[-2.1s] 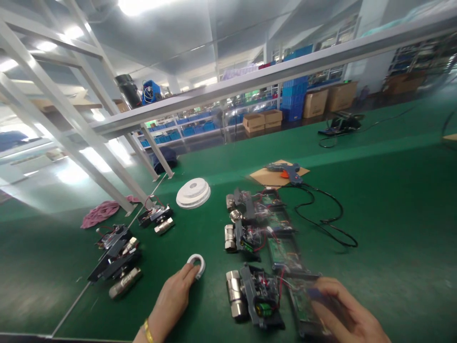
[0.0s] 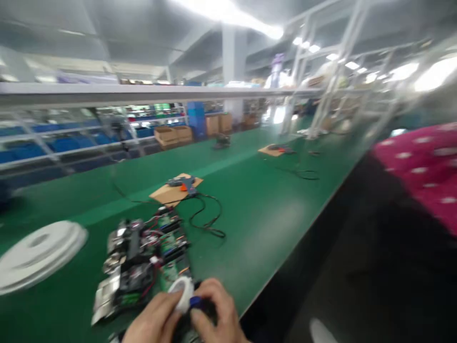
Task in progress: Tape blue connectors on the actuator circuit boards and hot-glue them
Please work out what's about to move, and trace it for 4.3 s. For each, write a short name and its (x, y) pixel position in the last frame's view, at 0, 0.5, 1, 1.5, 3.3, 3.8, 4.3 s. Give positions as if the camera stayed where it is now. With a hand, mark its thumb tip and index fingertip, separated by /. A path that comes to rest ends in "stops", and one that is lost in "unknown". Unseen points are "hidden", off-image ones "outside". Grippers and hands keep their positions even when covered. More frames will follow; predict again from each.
small white tape roll: (181, 293) (180, 294) (181, 293) (181, 292) hidden hidden outside
small blue connector: (196, 302) (191, 299) (192, 299) (189, 302) hidden hidden (187, 318)
left hand: (179, 309)/(187, 296) (170, 319)/(188, 294) (178, 306)/(188, 308) (174, 309)/(188, 301) unknown

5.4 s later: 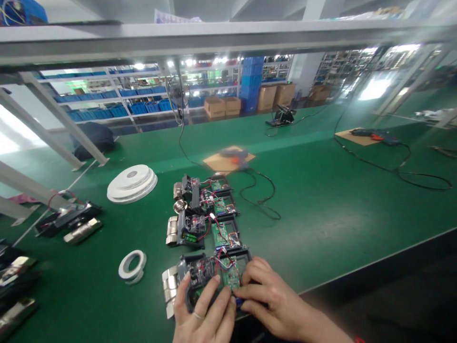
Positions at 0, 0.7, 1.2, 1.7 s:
left hand: (232, 306)/(238, 304) (233, 308)/(236, 301) (229, 299)/(234, 300) (191, 253)/(200, 240)
right hand: (242, 302)/(235, 299) (246, 302)/(251, 304) (246, 302)/(249, 302) (258, 271)/(253, 267)

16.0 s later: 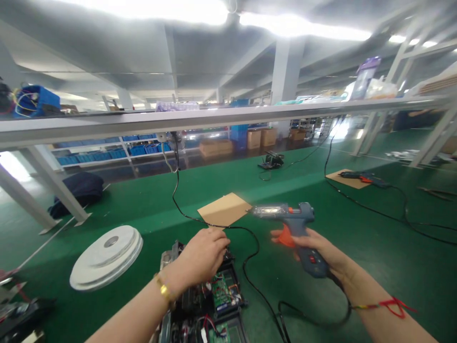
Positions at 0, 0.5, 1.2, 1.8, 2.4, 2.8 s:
blue-gray glue gun with orange trigger: (294, 222) (270, 232) (251, 237) (246, 235) stops
left hand: (223, 251)/(229, 247) (214, 267)/(213, 270) (216, 262)/(214, 255) stops
right hand: (289, 237)/(279, 228) (266, 246)/(259, 239) (248, 253)/(245, 250) (241, 250)/(243, 255) stops

